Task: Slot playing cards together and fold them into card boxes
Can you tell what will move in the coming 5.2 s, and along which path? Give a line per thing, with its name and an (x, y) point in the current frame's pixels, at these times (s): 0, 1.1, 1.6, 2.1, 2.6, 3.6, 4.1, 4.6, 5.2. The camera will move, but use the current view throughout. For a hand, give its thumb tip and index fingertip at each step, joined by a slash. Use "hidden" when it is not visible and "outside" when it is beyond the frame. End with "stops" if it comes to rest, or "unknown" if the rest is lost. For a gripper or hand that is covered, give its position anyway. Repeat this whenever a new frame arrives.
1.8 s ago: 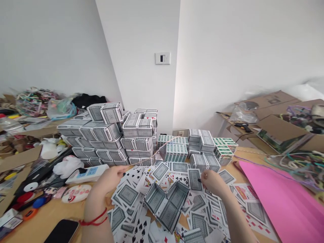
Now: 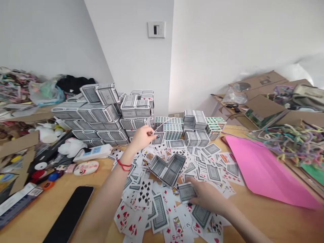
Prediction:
grey-backed playing card: (158, 128) (160, 164) (165, 144) (163, 150) (163, 143) (163, 145) stops
grey-backed playing card: (187, 192) (192, 163) (179, 157) (181, 159) (183, 155) (177, 146) (176, 144) (178, 141) (174, 145)
left hand: (156, 136)/(154, 137) (160, 160)/(162, 156) (166, 147)/(165, 148) (163, 148)/(168, 149) (165, 147)/(165, 146) (161, 144)/(162, 143) (163, 145)/(165, 142) (164, 145)/(165, 144) (162, 143)/(163, 142)
right hand: (194, 201)/(187, 183) (184, 153)/(185, 158) (177, 145)/(178, 151) (178, 146)/(178, 152) (182, 143)/(179, 143) (181, 144)/(179, 147) (180, 145)/(178, 145) (181, 142)/(179, 143) (177, 146)/(178, 150)

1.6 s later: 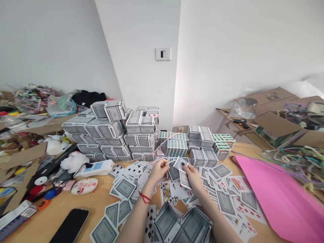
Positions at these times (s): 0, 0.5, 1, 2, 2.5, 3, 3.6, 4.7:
grey-backed playing card: (170, 163) (168, 169) (168, 160) (167, 164) (169, 165) (170, 166) (168, 164) (167, 166)
grey-backed playing card: (185, 179) (188, 181) (189, 176) (182, 165) (182, 163) (184, 160) (179, 164) (177, 168)
left hand: (170, 166)/(170, 167) (167, 167)/(173, 167) (169, 166)/(169, 164) (165, 162)/(166, 161) (168, 164)/(169, 160) (168, 164)/(170, 162) (167, 161)/(167, 160) (167, 161)/(167, 163)
right hand: (182, 165)/(184, 171) (183, 165)/(183, 172) (188, 162)/(184, 161) (187, 164)/(185, 166) (185, 164)/(183, 164) (187, 162)/(184, 161) (183, 165)/(183, 170) (179, 169)/(179, 172)

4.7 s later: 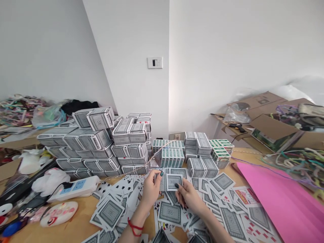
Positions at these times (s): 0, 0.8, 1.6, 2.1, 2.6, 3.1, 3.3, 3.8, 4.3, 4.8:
grey-backed playing card: (163, 180) (156, 173) (162, 177) (163, 177) (163, 178) (163, 177) (163, 177) (165, 179) (170, 183) (169, 184)
grey-backed playing card: (174, 182) (166, 172) (173, 176) (174, 176) (174, 177) (173, 176) (173, 175) (175, 180) hidden hidden
grey-backed playing card: (172, 196) (173, 190) (186, 182) (186, 180) (186, 182) (185, 181) (186, 180) (186, 182) (182, 184) (180, 185)
left hand: (162, 175)/(162, 176) (157, 171)/(156, 175) (162, 174)/(162, 180) (162, 174)/(162, 181) (162, 174)/(161, 181) (162, 173)/(161, 181) (161, 173)/(160, 180) (165, 175)/(161, 183) (169, 178)/(168, 184) (169, 179)/(168, 185)
right hand: (176, 183)/(176, 187) (171, 197)/(173, 178) (189, 173)/(188, 176) (189, 173)/(189, 176) (188, 173)/(188, 176) (188, 173)/(188, 175) (188, 173)/(189, 175) (187, 174)/(188, 175) (185, 176)/(183, 177) (182, 178)/(182, 179)

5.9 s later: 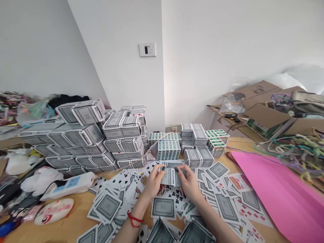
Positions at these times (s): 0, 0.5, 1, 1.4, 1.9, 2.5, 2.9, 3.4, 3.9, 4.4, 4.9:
grey-backed playing card: (166, 176) (166, 177) (166, 178) (167, 179) (168, 180) (164, 176) (168, 172) (166, 168) (167, 169) (166, 168) (168, 166)
grey-backed playing card: (175, 178) (176, 178) (176, 179) (176, 180) (177, 181) (179, 176) (177, 172) (178, 171) (175, 174) (177, 172) (181, 170)
left hand: (165, 170)/(166, 170) (164, 171)/(166, 170) (165, 172)/(166, 172) (166, 172)/(166, 173) (168, 174)/(167, 175) (166, 175)/(166, 168) (161, 177)/(165, 181) (156, 169)/(159, 159) (162, 170)/(164, 162) (159, 168)/(160, 162) (161, 169)/(161, 167)
right hand: (178, 170)/(178, 173) (179, 169)/(179, 174) (178, 170)/(178, 175) (178, 170)/(178, 176) (178, 172)/(179, 177) (179, 170)/(180, 164) (180, 170)/(177, 162) (178, 171)/(182, 159) (174, 174)/(173, 165) (177, 172)/(177, 164) (177, 170)/(181, 171)

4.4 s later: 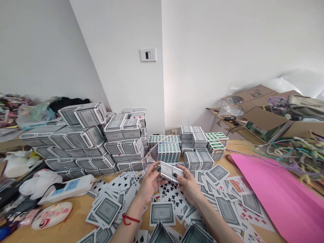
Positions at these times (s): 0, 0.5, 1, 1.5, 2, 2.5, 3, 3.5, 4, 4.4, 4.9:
grey-backed playing card: (166, 170) (168, 168) (166, 172) (164, 171) (163, 172) (162, 173) (162, 173) (164, 175) (166, 177) (163, 178) (165, 171)
left hand: (159, 171)/(160, 164) (162, 172)/(161, 170) (163, 174)/(162, 178) (160, 174)/(160, 174) (160, 173)/(159, 179) (157, 170)/(158, 170) (158, 171)/(158, 172) (159, 172)/(159, 173) (164, 172)/(163, 170) (158, 170)/(158, 174) (162, 174)/(164, 168)
right hand: (177, 175)/(177, 166) (177, 172)/(181, 173) (178, 172)/(180, 173) (175, 175)/(177, 180) (176, 174)/(177, 179) (175, 175)/(177, 181) (175, 175)/(177, 180) (174, 175)/(176, 180) (173, 175)/(175, 180) (173, 174)/(174, 181) (184, 167)/(177, 165)

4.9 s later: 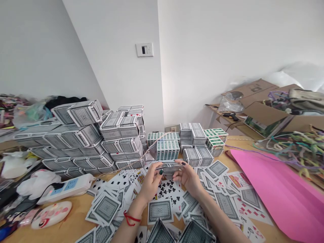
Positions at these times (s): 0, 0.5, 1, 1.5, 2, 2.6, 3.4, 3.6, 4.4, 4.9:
grey-backed playing card: (164, 169) (162, 172) (161, 174) (162, 174) (161, 175) (160, 172) (157, 170) (158, 173) (159, 177) (158, 173)
grey-backed playing card: (175, 167) (173, 170) (172, 172) (175, 172) (173, 174) (173, 171) (169, 166) (172, 173) (171, 178) (171, 173)
left hand: (161, 172)/(163, 165) (161, 169)/(160, 170) (162, 171)/(162, 171) (163, 170)/(161, 174) (163, 171)/(162, 173) (159, 168)/(159, 172) (152, 166)/(149, 174) (155, 168)/(151, 176) (157, 170)/(152, 178) (156, 169)/(156, 174)
right hand: (182, 164)/(176, 162) (174, 170)/(174, 161) (173, 172)/(174, 162) (172, 172)/(175, 165) (172, 173)/(173, 170) (179, 168)/(172, 168) (171, 181)/(178, 157) (171, 182)/(173, 161) (171, 188)/(170, 170) (171, 184)/(171, 167)

